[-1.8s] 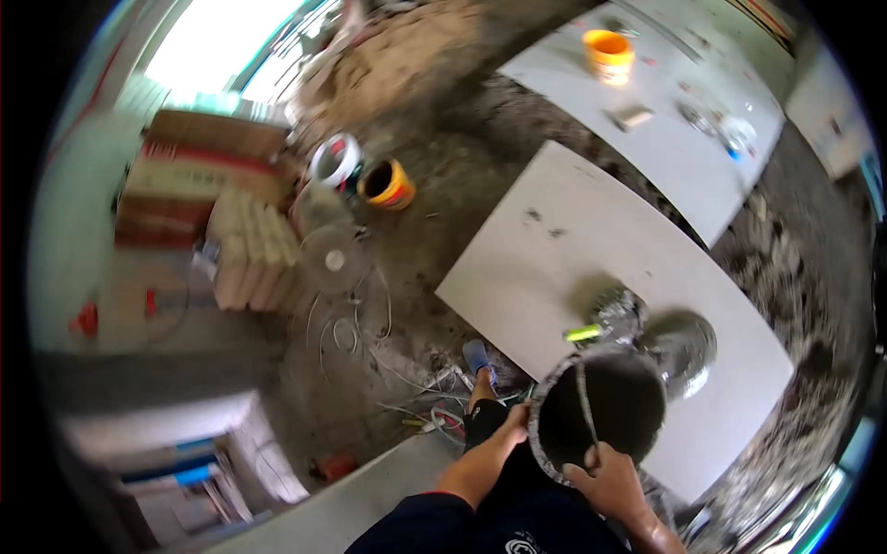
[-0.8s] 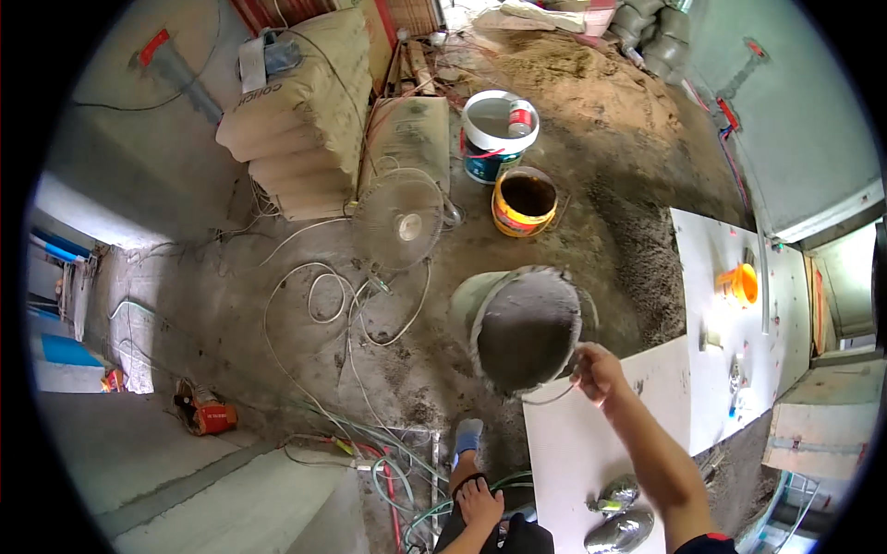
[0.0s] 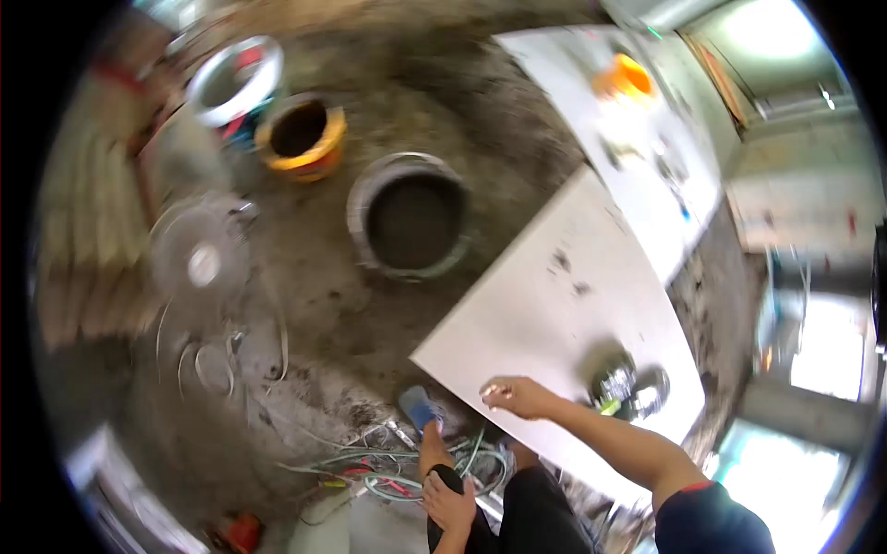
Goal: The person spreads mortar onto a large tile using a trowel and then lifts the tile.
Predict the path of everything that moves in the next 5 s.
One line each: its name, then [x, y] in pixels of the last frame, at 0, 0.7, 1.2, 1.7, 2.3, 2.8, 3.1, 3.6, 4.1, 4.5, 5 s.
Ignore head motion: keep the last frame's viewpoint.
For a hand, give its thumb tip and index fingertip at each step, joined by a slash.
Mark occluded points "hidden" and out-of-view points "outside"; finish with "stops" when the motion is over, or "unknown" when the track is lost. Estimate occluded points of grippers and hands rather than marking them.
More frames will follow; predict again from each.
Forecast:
green-handled trowel: [613, 393] [623, 404] [630, 426] [579, 380] [644, 431] [603, 346] [594, 374] [658, 399] [573, 336] [610, 412] [513, 378]
left hand: [472, 481]/[435, 472] [457, 489]/[426, 481] [469, 482]/[448, 465] [469, 481]/[448, 463] [466, 464]/[447, 443] [473, 470]/[453, 452] [471, 469]/[450, 454] [472, 474]/[450, 457] [477, 475]/[452, 459] [472, 478]/[448, 464] [469, 478]/[445, 465]
right hand: [487, 399]/[484, 394] [605, 417]/[591, 428] [617, 448]/[604, 453] [557, 408]/[550, 416] [635, 444]/[621, 448] [587, 369]/[569, 378] [578, 395]/[582, 401] [653, 413]/[639, 418] [560, 361]/[552, 368] [599, 433]/[587, 442] [506, 410]/[504, 417]

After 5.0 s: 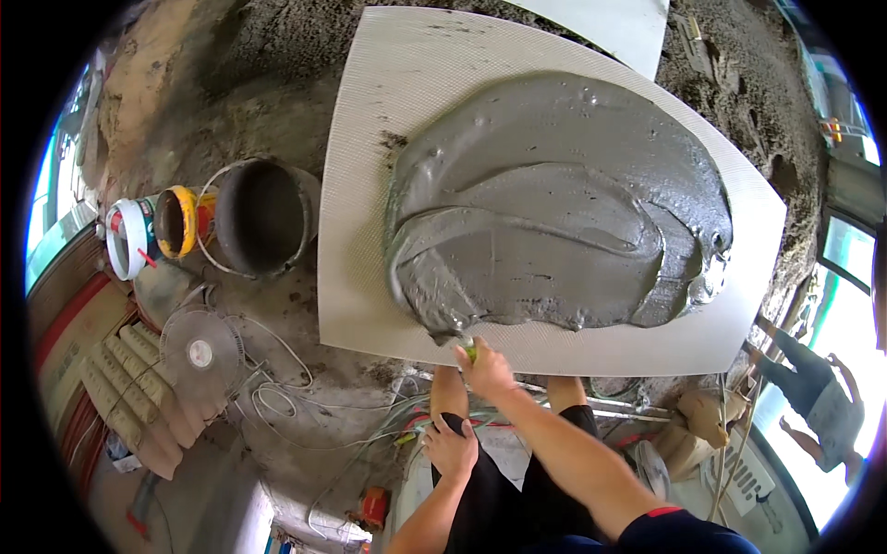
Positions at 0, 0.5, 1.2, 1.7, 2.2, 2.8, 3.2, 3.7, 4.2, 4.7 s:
green-handled trowel: [443, 307] [508, 224] [500, 122] [511, 94] [416, 212] [631, 136] [452, 93] [549, 32] [427, 48] [450, 23]
left hand: [464, 424]/[432, 417] [472, 423]/[439, 419] [464, 414]/[431, 405] [465, 410]/[431, 399] [481, 407]/[445, 400] [470, 404]/[435, 398] [470, 398]/[436, 392] [471, 399]/[433, 390] [465, 395]/[429, 387] [467, 405]/[433, 396]
right hand: [464, 342]/[479, 343] [523, 272]/[520, 294] [521, 168]/[541, 170] [534, 119]/[531, 154] [456, 233]/[481, 220] [634, 167]/[634, 185] [475, 125]/[484, 154] [557, 53]/[576, 69] [463, 63]/[479, 77] [488, 38]/[505, 46]

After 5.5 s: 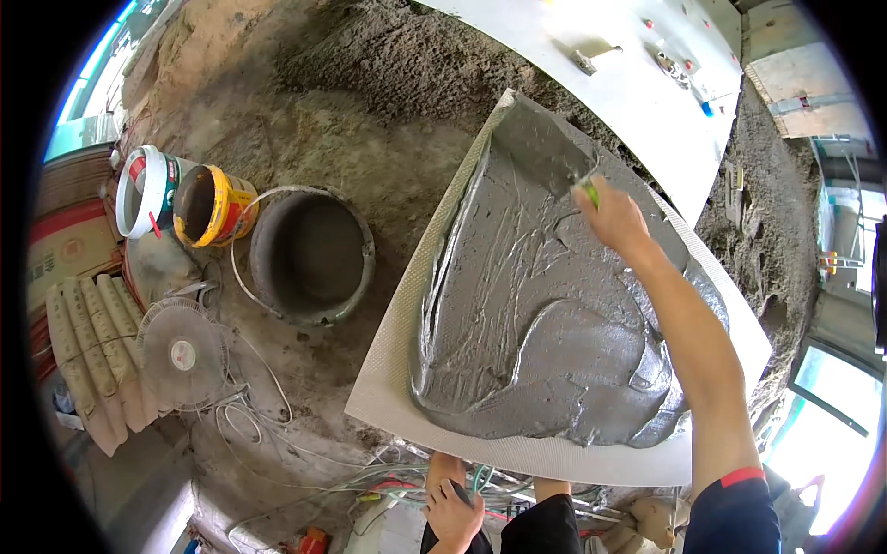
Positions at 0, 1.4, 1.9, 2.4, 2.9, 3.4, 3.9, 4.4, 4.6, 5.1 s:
green-handled trowel: [546, 152] [529, 198] [447, 357] [522, 387] [566, 337] [429, 402] [462, 325] [403, 419] [394, 431] [383, 436]
left hand: [477, 497]/[443, 482] [470, 500]/[441, 486] [472, 501]/[442, 486] [482, 509]/[451, 500] [504, 523]/[476, 516] [498, 518]/[474, 516] [490, 514]/[468, 514] [489, 515]/[466, 514] [489, 515]/[466, 514] [485, 516]/[458, 511]
right hand: [578, 190]/[592, 189] [557, 259]/[572, 250] [488, 390]/[505, 384] [526, 446]/[539, 438] [584, 384]/[596, 374] [473, 431]/[486, 420] [505, 361]/[513, 359] [440, 451]/[454, 440] [430, 466]/[444, 455] [420, 473]/[434, 462]

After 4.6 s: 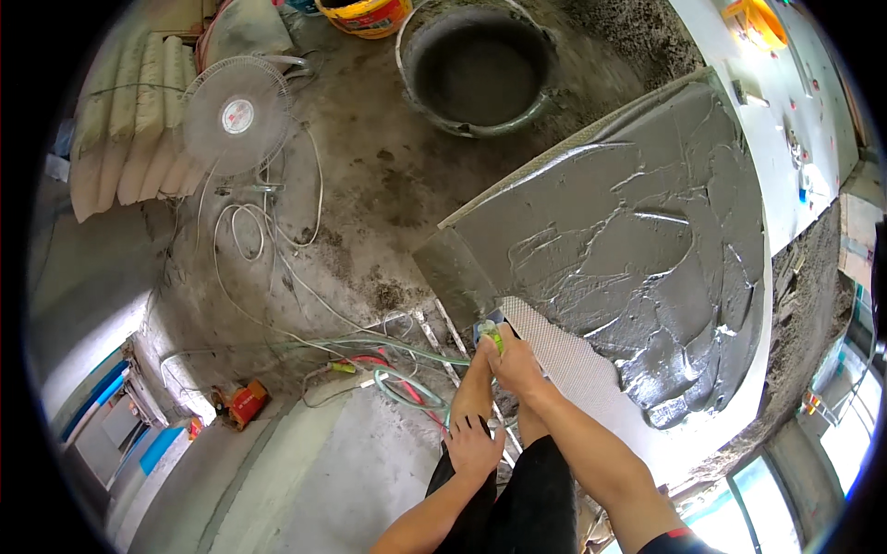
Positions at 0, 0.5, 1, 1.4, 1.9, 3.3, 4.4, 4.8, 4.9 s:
green-handled trowel: [460, 284] [442, 286] [582, 335] [643, 442] [684, 389] [611, 388] [601, 372] [556, 395] [532, 395]
left hand: [499, 428]/[474, 419] [494, 428]/[467, 412] [474, 422]/[451, 398] [463, 410]/[449, 384] [465, 406]/[447, 380] [468, 416]/[449, 391] [469, 427]/[447, 403] [468, 436]/[444, 417] [468, 436]/[444, 418]
right hand: [486, 339]/[499, 335] [464, 346]/[479, 341] [546, 381]/[553, 386] [629, 449]/[619, 445] [662, 404]/[656, 411] [591, 429]/[584, 428] [604, 406]/[609, 406] [551, 442]/[558, 439] [532, 444]/[540, 441]

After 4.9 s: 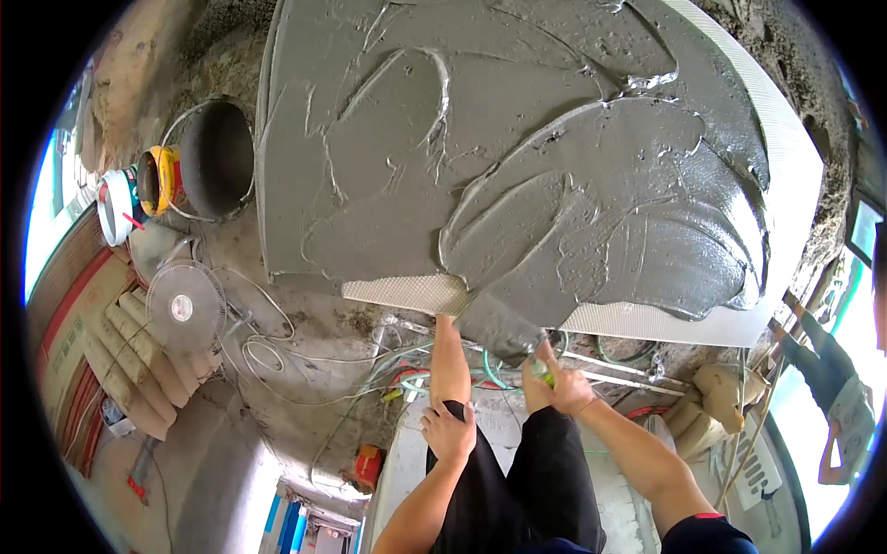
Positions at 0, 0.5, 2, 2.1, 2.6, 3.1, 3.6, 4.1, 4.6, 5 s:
green-handled trowel: [504, 330] [442, 300] [406, 247] [469, 199] [755, 178] [740, 308] [748, 322] [729, 355] [722, 336] [726, 362]
left hand: [467, 407]/[433, 403] [466, 408]/[434, 405] [464, 408]/[433, 404] [463, 406]/[433, 405] [460, 390]/[420, 386] [443, 371]/[406, 363] [452, 362]/[412, 347] [466, 362]/[421, 346] [462, 357]/[415, 339] [462, 355]/[415, 340]
right hand: [537, 382]/[551, 370] [473, 365]/[491, 352] [439, 318]/[459, 304] [500, 271]/[520, 260] [739, 207]/[738, 216] [734, 316]/[719, 314] [737, 334]/[727, 339] [719, 365]/[707, 362] [706, 357]/[692, 356] [710, 380]/[696, 380]

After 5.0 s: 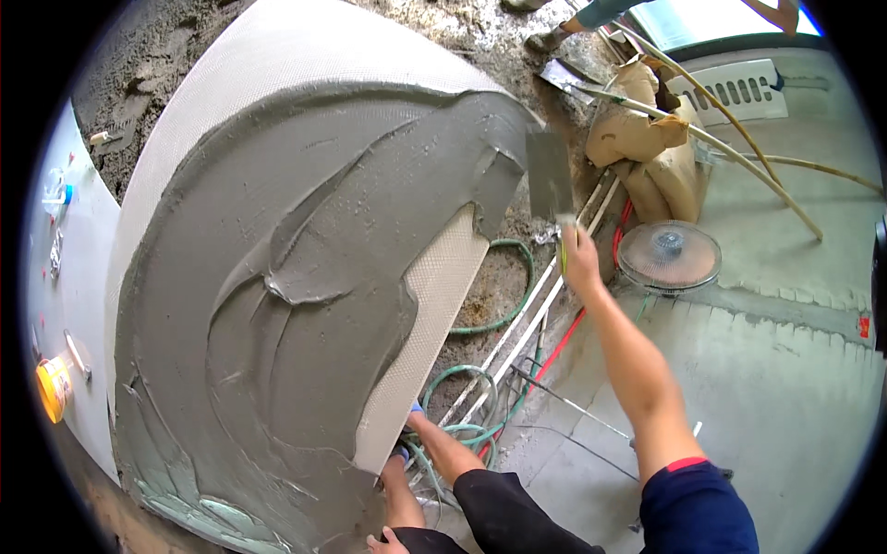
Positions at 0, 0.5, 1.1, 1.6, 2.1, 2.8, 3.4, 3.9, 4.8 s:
green-handled trowel: [552, 183] [389, 324] [421, 309] [473, 290] [528, 208] [526, 158] [456, 195] [439, 418] [410, 430]
right hand: [565, 225]/[559, 241] [446, 355]/[454, 354] [457, 364]/[471, 358] [501, 343]/[513, 338] [543, 247]/[548, 253] [543, 180]/[534, 192] [504, 224]/[502, 243] [489, 430]/[498, 410] [461, 440]/[470, 419]

